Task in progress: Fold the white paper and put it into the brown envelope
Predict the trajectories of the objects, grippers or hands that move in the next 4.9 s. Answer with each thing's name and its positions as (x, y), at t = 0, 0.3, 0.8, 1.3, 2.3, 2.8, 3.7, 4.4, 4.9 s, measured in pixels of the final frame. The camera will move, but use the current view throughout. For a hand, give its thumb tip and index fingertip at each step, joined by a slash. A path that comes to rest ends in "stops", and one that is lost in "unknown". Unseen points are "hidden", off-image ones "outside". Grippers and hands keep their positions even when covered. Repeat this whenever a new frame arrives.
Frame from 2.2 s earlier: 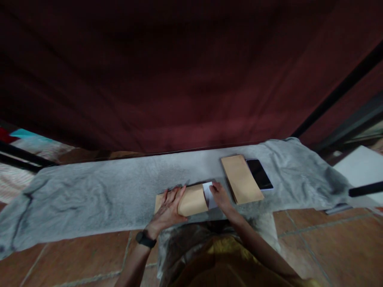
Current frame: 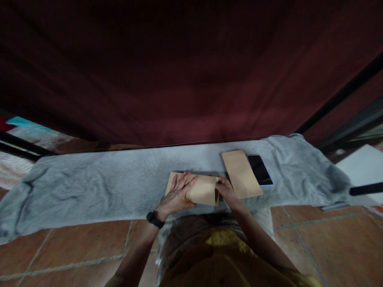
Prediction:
brown envelope: (192, 190) (196, 179) (201, 173) (199, 174) (199, 174) (199, 174) (199, 174) (200, 175) (202, 164)
left hand: (193, 202)/(196, 178) (182, 195)/(176, 186) (196, 189)/(192, 179) (201, 186)/(202, 174) (208, 181)/(209, 171) (209, 201)/(209, 187) (204, 198)/(209, 191) (195, 193)/(189, 178) (204, 186)/(197, 172)
right hand: (211, 181)/(212, 185) (215, 182)/(215, 183) (213, 191)/(211, 188) (209, 193)/(205, 181) (212, 193)/(206, 186) (207, 184)/(204, 176) (214, 197)/(209, 186) (209, 205)/(206, 191) (210, 184)/(202, 184)

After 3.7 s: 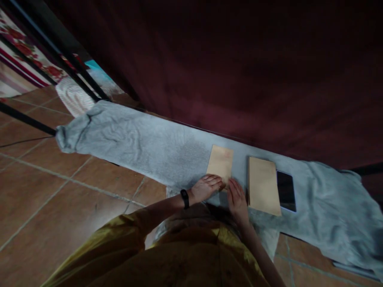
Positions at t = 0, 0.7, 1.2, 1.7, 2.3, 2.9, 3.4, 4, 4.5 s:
brown envelope: (219, 166) (220, 167) (228, 157) (223, 163) (219, 165) stops
left hand: (218, 189)/(224, 185) (210, 181)/(210, 165) (225, 179)/(222, 163) (217, 177)/(214, 165) (210, 175)/(215, 166) (231, 160)/(232, 151) (229, 172)/(231, 161) (222, 194)/(226, 179) (214, 208)/(222, 188)
right hand: (228, 193)/(226, 181) (219, 197)/(221, 184) (231, 180)/(221, 176) (223, 183)/(212, 182) (220, 192)/(221, 180) (219, 192)/(222, 179) (218, 192)/(221, 181) (219, 195)/(223, 182) (223, 200)/(226, 186)

